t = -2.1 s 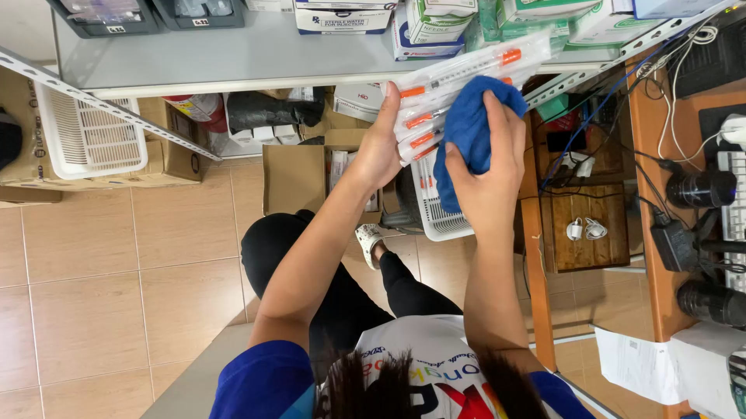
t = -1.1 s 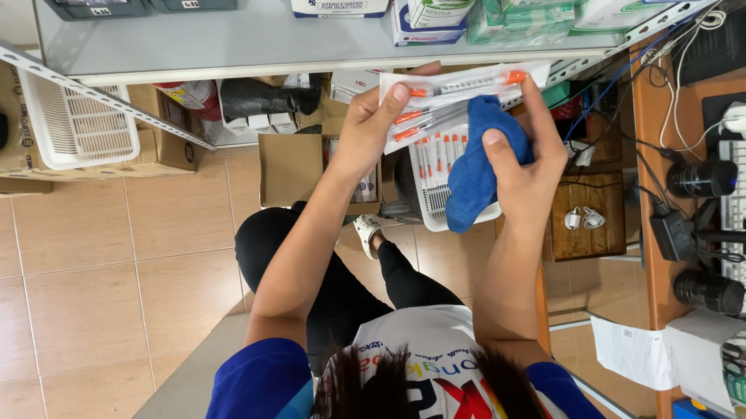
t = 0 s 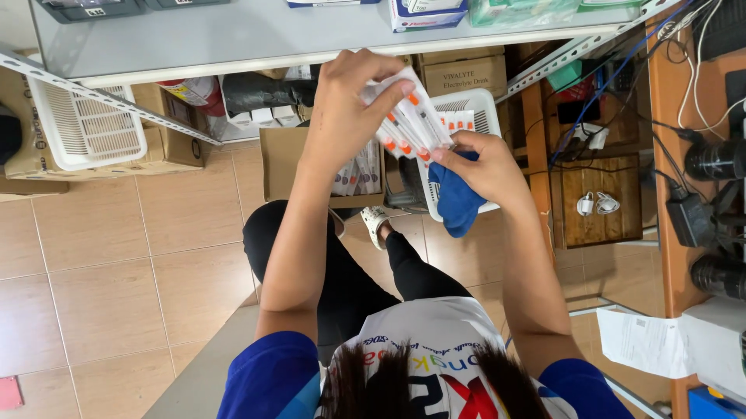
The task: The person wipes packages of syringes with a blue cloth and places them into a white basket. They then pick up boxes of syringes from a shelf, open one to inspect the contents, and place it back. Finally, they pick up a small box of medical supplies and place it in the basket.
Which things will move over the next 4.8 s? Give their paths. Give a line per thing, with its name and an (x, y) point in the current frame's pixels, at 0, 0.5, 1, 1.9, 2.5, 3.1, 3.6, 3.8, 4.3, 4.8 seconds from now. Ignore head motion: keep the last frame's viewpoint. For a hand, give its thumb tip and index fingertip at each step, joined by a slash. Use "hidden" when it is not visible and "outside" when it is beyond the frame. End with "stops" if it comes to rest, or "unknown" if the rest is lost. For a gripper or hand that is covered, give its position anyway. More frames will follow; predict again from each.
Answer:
blue cloth: (457, 196) (431, 186) (425, 184) (426, 185) (430, 185) (465, 187) (489, 149) (491, 136) (491, 204) (490, 149)
strip of packaged orange-capped syringes: (408, 114) (436, 93) (435, 72) (394, 106) (393, 109) (408, 116) (428, 98) (430, 94) (437, 121) (427, 93)
left hand: (411, 85)/(402, 71) (426, 106)/(409, 66) (418, 81)/(429, 42) (396, 83)/(398, 56) (395, 83)/(385, 76) (385, 64)/(385, 72) (394, 89)/(399, 82) (386, 71)/(397, 81) (387, 67)/(394, 79) (380, 55)/(383, 81)
right hand: (435, 155)/(440, 156) (434, 144)/(429, 138) (421, 139)/(436, 151) (425, 146)/(426, 132) (431, 143)/(428, 135) (459, 141)/(456, 136) (521, 98)/(517, 92) (501, 117)/(530, 84) (490, 145)/(488, 130) (514, 131)/(537, 117)

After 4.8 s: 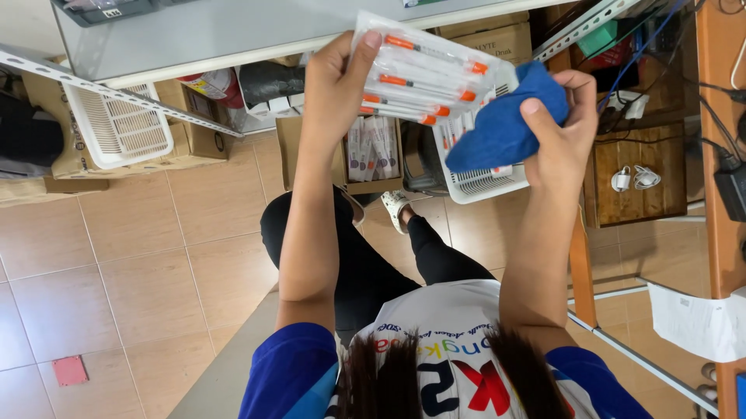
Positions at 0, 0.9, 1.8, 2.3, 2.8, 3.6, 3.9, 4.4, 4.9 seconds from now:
blue cloth: (504, 126) (489, 71) (506, 116) (479, 115) (508, 122) (515, 132) (503, 142) (508, 131) (514, 149)
strip of packaged orange-capped syringes: (429, 72) (530, 84) (477, 88) (474, 78) (467, 73) (450, 56) (456, 63) (481, 57) (476, 58)
left hand: (374, 37)/(383, 63) (437, 88)/(462, 86) (405, 67)/(453, 69) (402, 67)/(448, 72) (377, 46)/(440, 31) (343, 28)/(407, 8) (346, 26)/(417, 10) (432, 74)/(445, 50) (408, 57)/(437, 40)
right hand: (529, 104)/(555, 85) (458, 86)/(473, 56) (532, 80)/(542, 64) (467, 114)/(465, 97) (528, 97)/(537, 76) (539, 92)/(546, 74) (529, 107)/(530, 93) (544, 96)/(551, 85) (537, 105)/(583, 72)

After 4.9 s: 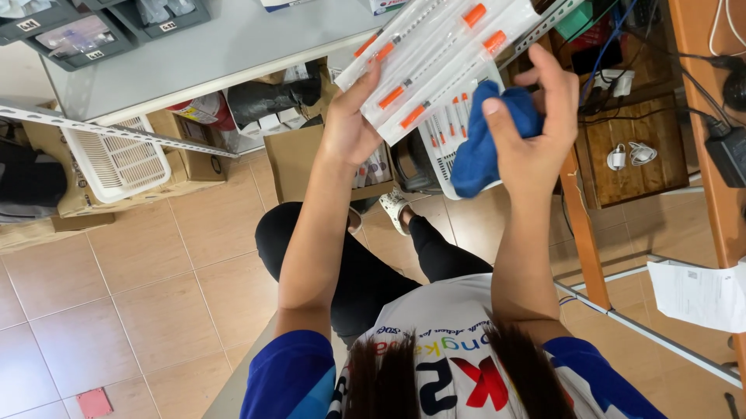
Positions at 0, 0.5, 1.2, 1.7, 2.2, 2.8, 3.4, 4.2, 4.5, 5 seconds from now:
blue cloth: (484, 140) (491, 129) (519, 100) (481, 136) (482, 151) (549, 116) (417, 98) (462, 68) (468, 126) (465, 136)
strip of packaged orange-capped syringes: (437, 58) (436, 57) (435, 63) (451, 48) (496, 82) (455, 95) (432, 47) (406, 105) (348, 109) (350, 125)
left hand: (371, 65)/(399, 46) (379, 70)/(399, 46) (381, 78)/(400, 67) (413, 73)/(414, 64) (413, 96)/(369, 54) (407, 91)/(444, 86) (367, 101)/(425, 86) (391, 111)/(409, 97) (357, 139)/(376, 105) (366, 177)/(363, 135)
right hand: (499, 95)/(536, 58) (509, 85)/(532, 80) (554, 47)/(559, 42) (522, 71)/(509, 68) (514, 85)/(504, 84) (655, 90)/(607, 67) (389, 144)/(432, 88) (458, 71)/(472, 56) (484, 114)/(480, 113) (475, 123)/(471, 128)

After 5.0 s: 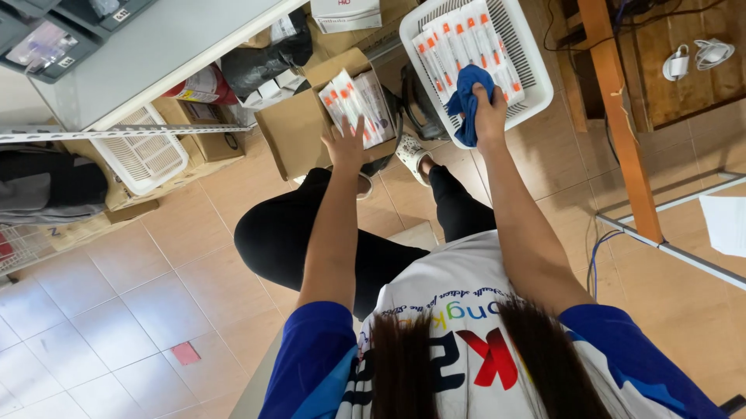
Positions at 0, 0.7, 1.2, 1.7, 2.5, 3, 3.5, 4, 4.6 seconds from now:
blue cloth: (469, 100) (469, 115) (464, 103) (466, 129) (491, 197) (479, 171) (471, 78) (447, 81) (431, 98)
strip of packaged orange-capped syringes: (458, 49) (458, 49) (467, 35) (459, 52) (441, 67) (392, 54) (421, 123) (418, 116) (414, 140)
left hand: (371, 159)/(360, 115) (434, 126)/(431, 109) (437, 119)/(434, 111) (413, 112)/(416, 109) (403, 72)/(412, 55) (371, 56)/(390, 39) (426, 104)/(432, 103) (418, 89)/(438, 90) (403, 77)/(438, 93)
right hand: (478, 83)/(475, 89) (477, 95)/(470, 102) (447, 80)/(467, 81) (459, 104)/(467, 108) (499, 149)/(488, 147) (482, 127)/(482, 135) (472, 98)/(521, 28) (452, 95)/(468, 40) (429, 119)/(437, 96)

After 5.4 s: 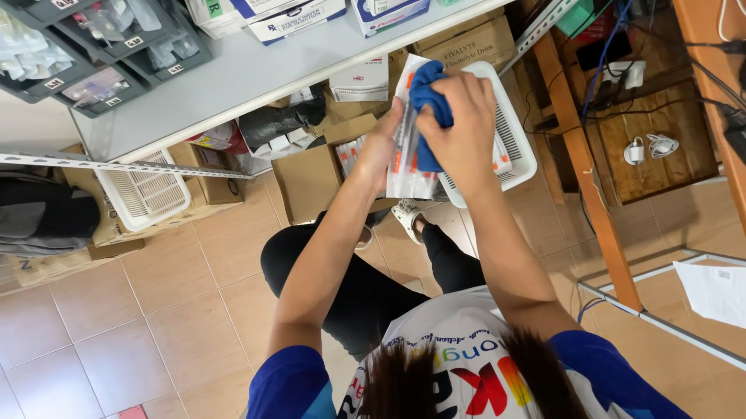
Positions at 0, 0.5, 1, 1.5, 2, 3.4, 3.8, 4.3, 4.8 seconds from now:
blue cloth: (428, 107) (407, 196) (472, 136) (459, 127) (441, 144) (493, 133) (466, 148) (459, 149) (518, 170)
strip of packaged orange-capped syringes: (408, 134) (391, 102) (434, 103) (433, 110) (447, 101) (437, 104) (428, 92) (430, 92) (411, 84)
left hand: (395, 100)/(425, 108) (363, 85)/(395, 86) (401, 156)/(437, 122) (402, 106)/(426, 112) (406, 112)/(440, 119) (388, 100)/(422, 100) (369, 90)/(416, 82) (370, 89)/(414, 80) (338, 80)/(383, 65)
right hand: (426, 110)/(436, 91) (398, 200)/(398, 181) (486, 107)/(485, 86) (461, 124)/(464, 104) (438, 136)/(445, 113) (502, 114)/(507, 104) (461, 133)/(468, 121) (458, 136)/(463, 124) (541, 130)/(524, 122)

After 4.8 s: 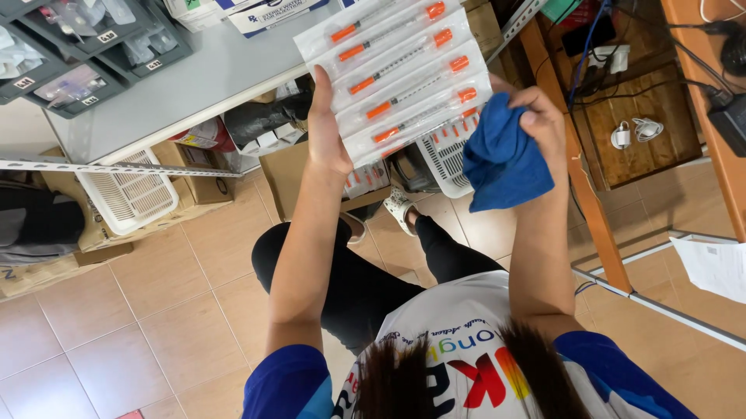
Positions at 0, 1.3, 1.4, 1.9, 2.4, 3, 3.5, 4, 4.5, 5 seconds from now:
blue cloth: (505, 157) (492, 108) (494, 123) (489, 153) (484, 152) (438, 125) (461, 113) (473, 117) (430, 131) (405, 144)
strip of packaged orange-capped syringes: (394, 72) (420, 91) (413, 79) (468, 106) (424, 116) (439, 104) (425, 116) (395, 91) (401, 90) (402, 92)
left hand: (317, 71)/(364, 53) (381, 94)/(402, 92) (373, 89)/(397, 77) (420, 156)/(413, 166) (410, 109)/(437, 90) (387, 94)/(436, 100) (397, 108)/(425, 103) (313, 78)/(378, 57) (409, 110)/(390, 65) (383, 104)/(403, 95)
right hand: (527, 116)/(510, 108) (494, 90)/(508, 72) (509, 94)/(521, 75) (502, 111)/(487, 105) (500, 107)/(474, 98) (431, 112)/(445, 87) (461, 98)/(477, 79) (475, 101)/(483, 80) (429, 116)/(437, 92) (399, 138)/(403, 116)

